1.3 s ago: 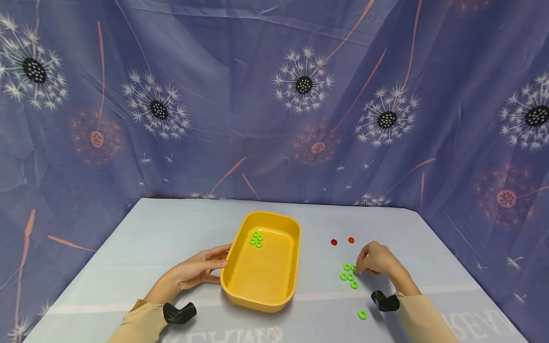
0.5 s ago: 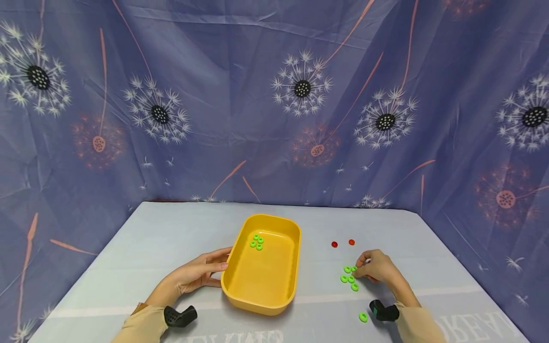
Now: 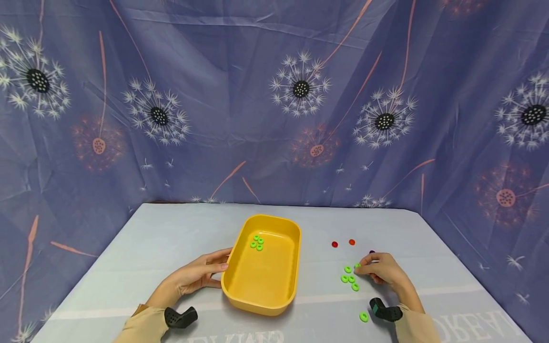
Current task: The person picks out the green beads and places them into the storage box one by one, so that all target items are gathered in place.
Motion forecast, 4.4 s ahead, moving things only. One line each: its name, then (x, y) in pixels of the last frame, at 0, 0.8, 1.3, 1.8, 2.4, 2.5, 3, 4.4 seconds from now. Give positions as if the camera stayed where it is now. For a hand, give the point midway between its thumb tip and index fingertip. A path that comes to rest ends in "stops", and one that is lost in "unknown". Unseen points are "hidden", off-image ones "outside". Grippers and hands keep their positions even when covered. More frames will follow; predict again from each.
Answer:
green ring bead: (357, 266) (343, 242) (309, 222) (271, 222) (261, 234) (261, 235) hidden (261, 235)
right hand: (359, 272) (343, 246) (310, 226) (271, 226) (264, 234) (265, 233) (266, 236) (342, 257)

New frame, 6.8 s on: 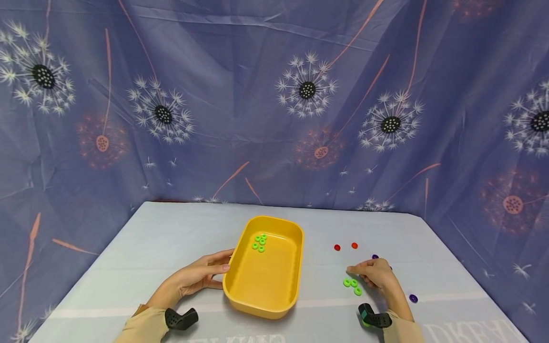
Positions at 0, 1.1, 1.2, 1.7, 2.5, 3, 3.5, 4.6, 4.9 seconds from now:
green ring bead: (348, 271) (284, 222) (278, 222) (251, 244) hidden hidden (250, 252) stops
right hand: (353, 275) (289, 227) (284, 227) (255, 245) (250, 254) (250, 254) (262, 235) (357, 281) (357, 290)

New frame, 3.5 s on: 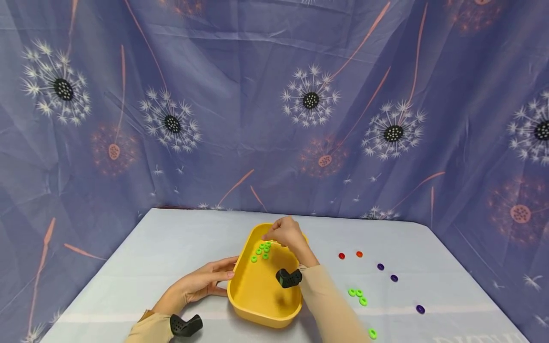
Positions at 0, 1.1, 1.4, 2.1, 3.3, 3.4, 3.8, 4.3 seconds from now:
green ring bead: (363, 301) (363, 301) (363, 300) (362, 300) (350, 272) (343, 264) (301, 241) (260, 238)
right hand: (266, 241) (362, 289) (362, 298) (363, 303) (352, 275) (345, 268) (302, 244) (263, 241)

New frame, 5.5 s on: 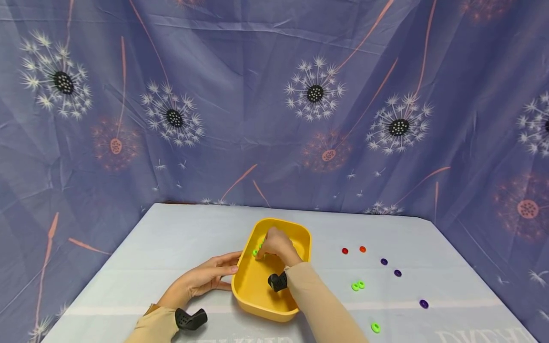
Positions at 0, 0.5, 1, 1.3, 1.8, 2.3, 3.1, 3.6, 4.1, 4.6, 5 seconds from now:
green ring bead: (361, 284) (361, 284) (361, 284) (361, 284) (361, 284) (361, 285) (363, 285) (362, 285) (362, 284) (361, 278) (319, 236)
right hand: (261, 256) (260, 256) (270, 241) (294, 237) (340, 270) (358, 285) (367, 289) (366, 290) (367, 289) (365, 281) (320, 241)

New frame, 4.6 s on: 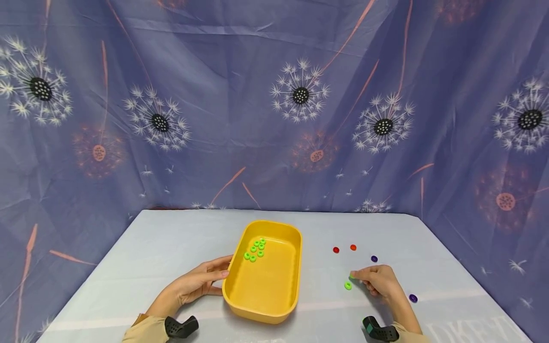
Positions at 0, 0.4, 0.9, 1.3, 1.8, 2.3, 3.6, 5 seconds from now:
green ring bead: (352, 276) (309, 236) (268, 233) (266, 243) stops
right hand: (355, 279) (310, 241) (269, 236) (271, 244) (274, 245) (272, 240) (353, 279) (350, 293)

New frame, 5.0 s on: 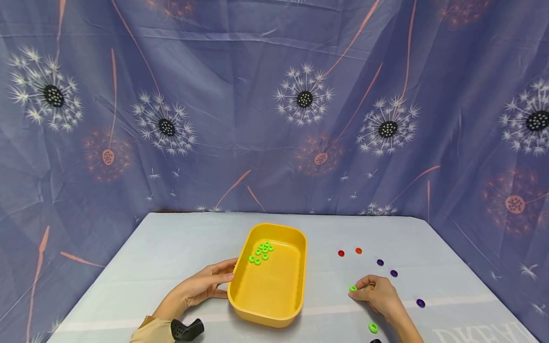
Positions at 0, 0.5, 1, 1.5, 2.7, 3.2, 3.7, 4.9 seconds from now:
green ring bead: (353, 288) (353, 287) (354, 284) (338, 269) (256, 263) (250, 267) stops
right hand: (355, 297) (355, 294) (355, 290) (339, 274) (256, 262) (251, 273) (251, 273) (295, 250)

